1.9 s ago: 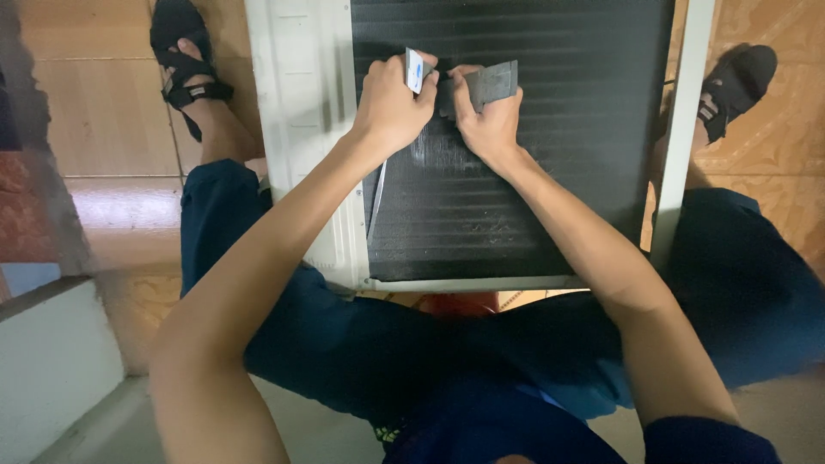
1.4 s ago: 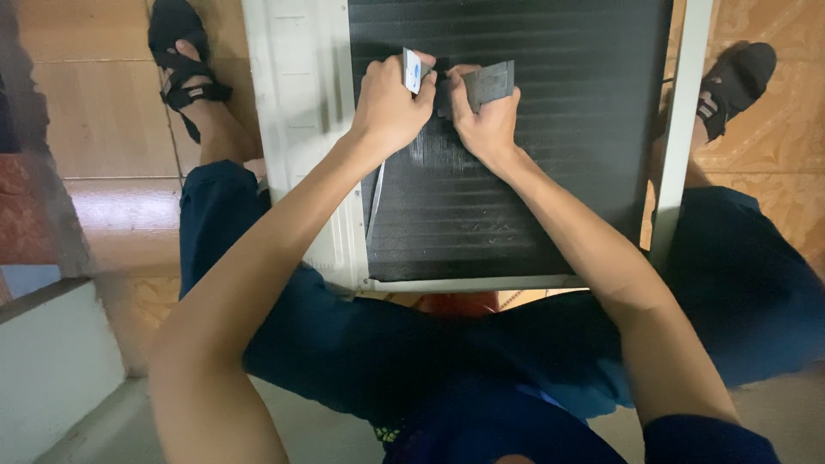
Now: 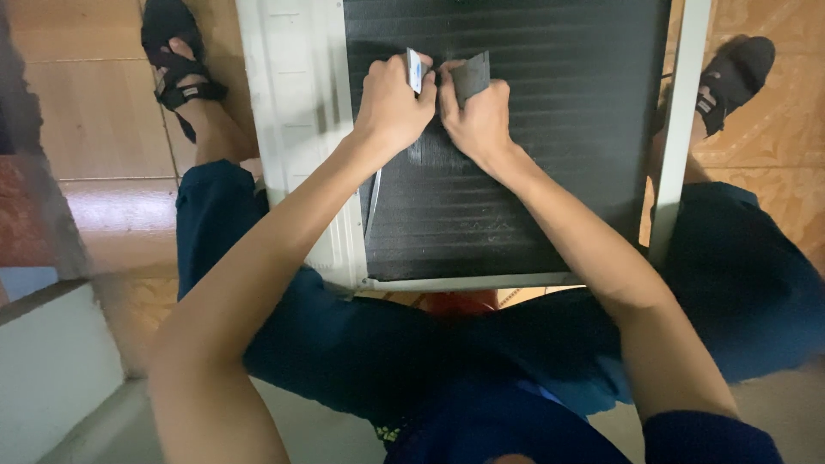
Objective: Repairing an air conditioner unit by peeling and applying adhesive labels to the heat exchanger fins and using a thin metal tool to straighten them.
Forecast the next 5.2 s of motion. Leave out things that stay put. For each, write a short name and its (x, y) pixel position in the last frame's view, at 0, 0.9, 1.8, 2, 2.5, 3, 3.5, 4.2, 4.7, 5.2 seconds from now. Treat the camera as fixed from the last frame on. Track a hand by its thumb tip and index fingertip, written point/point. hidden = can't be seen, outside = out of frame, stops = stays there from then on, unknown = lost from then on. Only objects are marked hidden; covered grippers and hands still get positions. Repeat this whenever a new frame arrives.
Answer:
metal blade with white and blue label: (418, 72) (412, 55) (410, 71) (409, 73) (405, 75) (410, 78) (410, 79) (418, 76) (410, 75) (398, 73)
plain gray metal blade: (465, 80) (469, 88) (478, 86) (477, 89) (475, 87) (476, 85) (477, 84) (481, 83) (503, 75) (524, 71)
left hand: (427, 79)/(425, 67) (418, 54)/(423, 36) (424, 77)/(427, 65) (421, 78)/(426, 65) (419, 79)/(422, 68) (421, 81)/(424, 68) (421, 80)/(424, 67) (428, 80)/(430, 66) (422, 79)/(423, 66) (411, 74)/(416, 56)
right hand: (444, 78)/(441, 71) (452, 85)/(448, 75) (449, 77)/(450, 75) (450, 78)/(450, 73) (451, 76)/(450, 74) (452, 75)/(451, 71) (454, 76)/(451, 69) (453, 74)/(450, 70) (480, 61)/(474, 60) (503, 64)/(501, 47)

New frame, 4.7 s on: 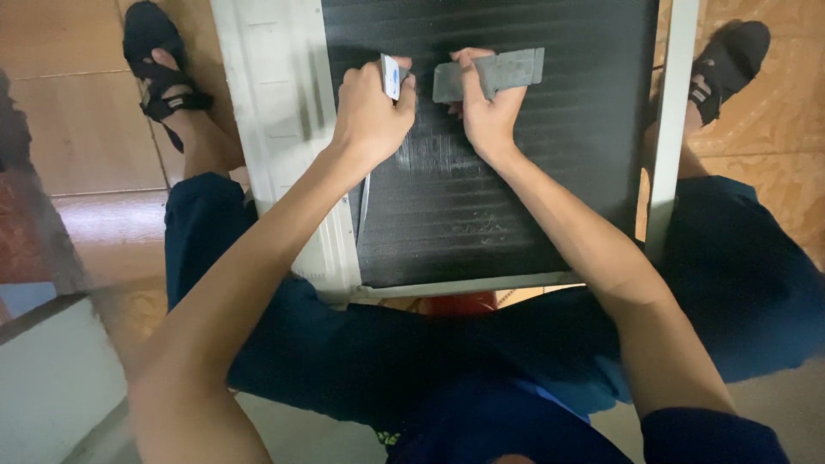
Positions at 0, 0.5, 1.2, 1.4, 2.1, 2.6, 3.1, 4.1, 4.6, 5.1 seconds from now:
metal blade with white and blue label: (393, 79) (380, 78) (363, 90) (372, 92) (363, 91) (361, 78) (353, 78) (353, 83) stops
plain gray metal blade: (487, 75) (509, 69) (548, 62) (545, 60) (509, 62) (458, 73) (440, 61) (435, 33) stops
left hand: (405, 82)/(406, 68) (394, 78)/(398, 60) (383, 88)/(387, 63) (391, 89)/(395, 70) (382, 90)/(388, 67) (382, 80)/(386, 55) (377, 76)/(381, 52) (376, 83)/(380, 60) stops
right hand: (464, 61)/(457, 60) (487, 63)/(484, 45) (508, 57)/(519, 34) (504, 57)/(514, 34) (471, 70)/(473, 44) (441, 113)/(431, 85) (440, 103)/(443, 83) (433, 71)/(426, 43) unknown

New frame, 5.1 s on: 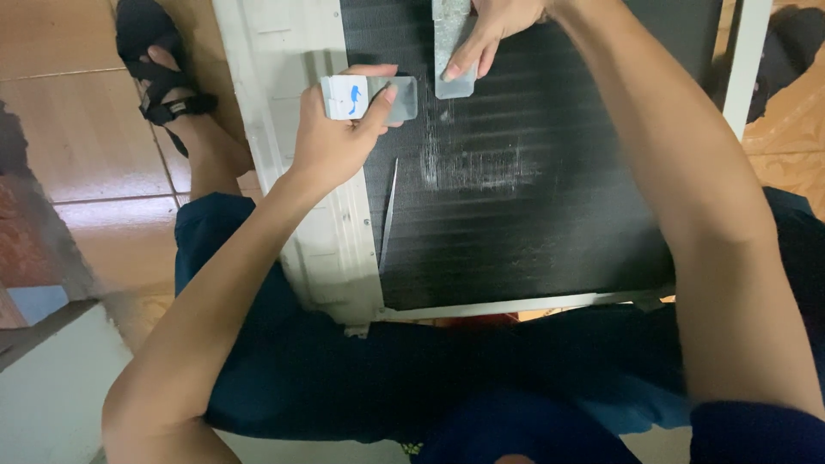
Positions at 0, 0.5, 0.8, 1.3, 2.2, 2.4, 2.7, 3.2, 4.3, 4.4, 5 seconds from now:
metal blade with white and blue label: (369, 98) (370, 98) (371, 94) (399, 103) (400, 103) (401, 102) (404, 103) (431, 103) (422, 96) stops
plain gray metal blade: (454, 41) (456, 50) (486, 20) (531, 100) (526, 106) (526, 105) (523, 107) (502, 106) (486, 103) (490, 103) (538, 95)
left hand: (392, 96)/(397, 74) (393, 96)/(397, 72) (395, 94)/(400, 71) (419, 105)/(421, 84) (418, 103)/(423, 84) (417, 103)/(422, 84) (421, 103)/(422, 87) (439, 104)/(435, 94) (435, 99)/(431, 91) stops
right hand: (453, 84)/(442, 55) (457, 92)/(441, 56) (486, 44)/(468, 41) (494, 100)/(503, 77) (487, 106)/(497, 81) (488, 105)/(497, 81) (485, 105)/(493, 83) (469, 111)/(473, 88) (452, 107)/(456, 91) (454, 108)/(456, 92) (500, 87)/(506, 73)

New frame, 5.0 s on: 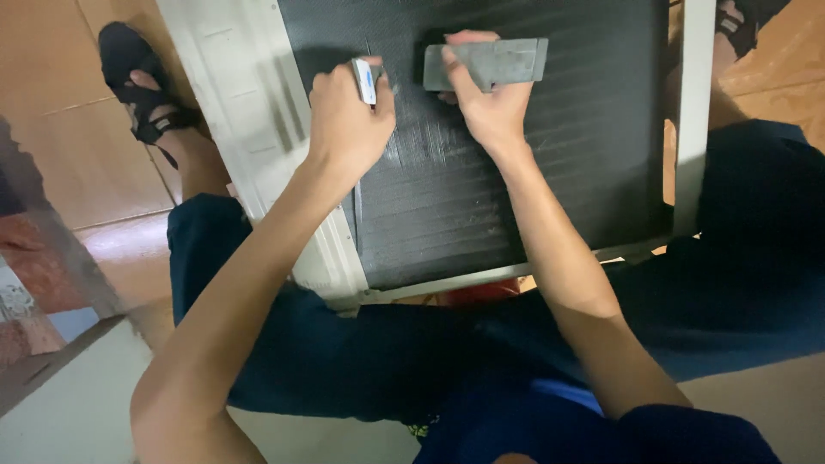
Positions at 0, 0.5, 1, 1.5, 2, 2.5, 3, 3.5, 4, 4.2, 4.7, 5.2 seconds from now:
plain gray metal blade: (485, 64) (484, 69) (480, 66) (465, 74) (457, 74) (432, 66) (400, 63) (399, 76) (426, 80) (430, 79) (441, 73) (477, 60)
left hand: (378, 85)/(378, 73) (372, 73)/(373, 60) (370, 74)/(370, 58) (366, 79)/(366, 65) (367, 85)/(367, 75) (371, 87)/(371, 79) (370, 85)/(374, 80) (372, 86)/(373, 79) (372, 87)/(371, 75) (373, 87)/(371, 76) (372, 88)/(368, 75) (368, 81)/(366, 65)
right hand: (446, 61)/(449, 46) (448, 63)/(453, 47) (444, 61)/(450, 45) (431, 71)/(435, 56) (423, 72)/(425, 56) (398, 65)/(402, 47) (377, 65)/(376, 52) (378, 89)/(376, 77) (388, 86)/(387, 74) (389, 84)/(386, 74) (401, 75)/(397, 60) (443, 51)/(447, 36)

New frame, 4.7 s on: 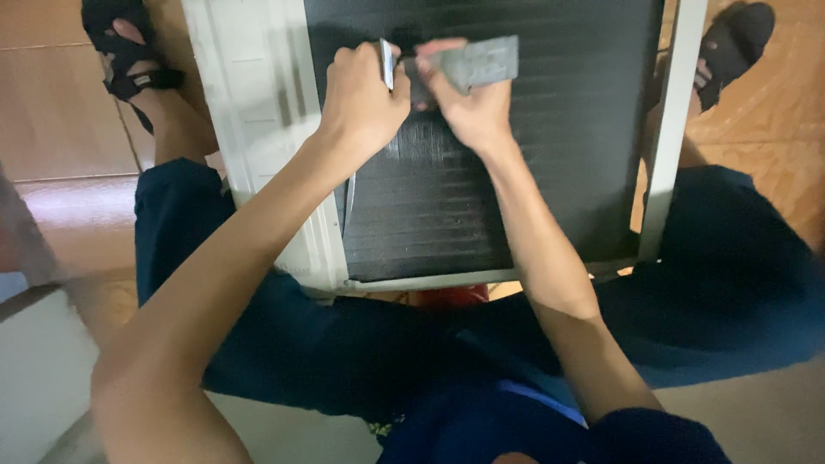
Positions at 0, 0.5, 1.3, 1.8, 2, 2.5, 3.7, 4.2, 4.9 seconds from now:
plain gray metal blade: (467, 67) (500, 60) (469, 59) (451, 57) (445, 52) (421, 35) (452, 67) (489, 65) (486, 61)
right hand: (428, 63)/(427, 48) (469, 47)/(475, 33) (437, 53)/(443, 34) (417, 48)/(423, 31) (414, 46)/(419, 30) (404, 45)/(404, 36) (422, 68)/(416, 56) (461, 52)/(464, 37) (464, 56)/(472, 21)

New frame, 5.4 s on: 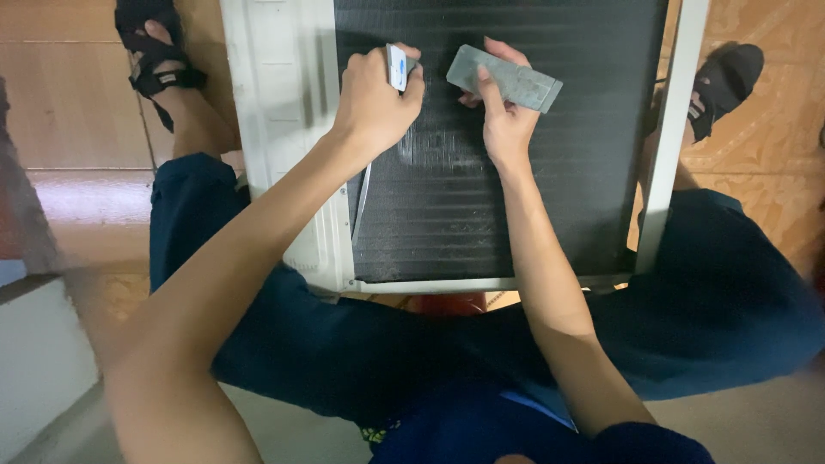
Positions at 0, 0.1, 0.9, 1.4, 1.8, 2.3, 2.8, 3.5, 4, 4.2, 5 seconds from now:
plain gray metal blade: (504, 79) (503, 77) (502, 77) (482, 77) (473, 75) (473, 72) (445, 57) (447, 60) (450, 61) (453, 56) (517, 96)
left hand: (413, 71)/(413, 59) (414, 73)/(414, 60) (412, 76)/(411, 62) (413, 75)/(411, 66) (415, 76)/(411, 68) (415, 74)/(412, 68) (413, 77)/(406, 82) (416, 77)/(411, 80) (417, 76)/(412, 83) (416, 76)/(409, 78) (414, 68)/(405, 60)
right hand: (482, 73)/(492, 41) (480, 73)/(490, 41) (480, 74)/(490, 41) (458, 73)/(461, 48) (447, 70)/(448, 44) (447, 68)/(449, 43) (419, 48)/(418, 47) (424, 60)/(419, 70) (428, 63)/(422, 65) (430, 58)/(423, 61) (491, 92)/(510, 64)

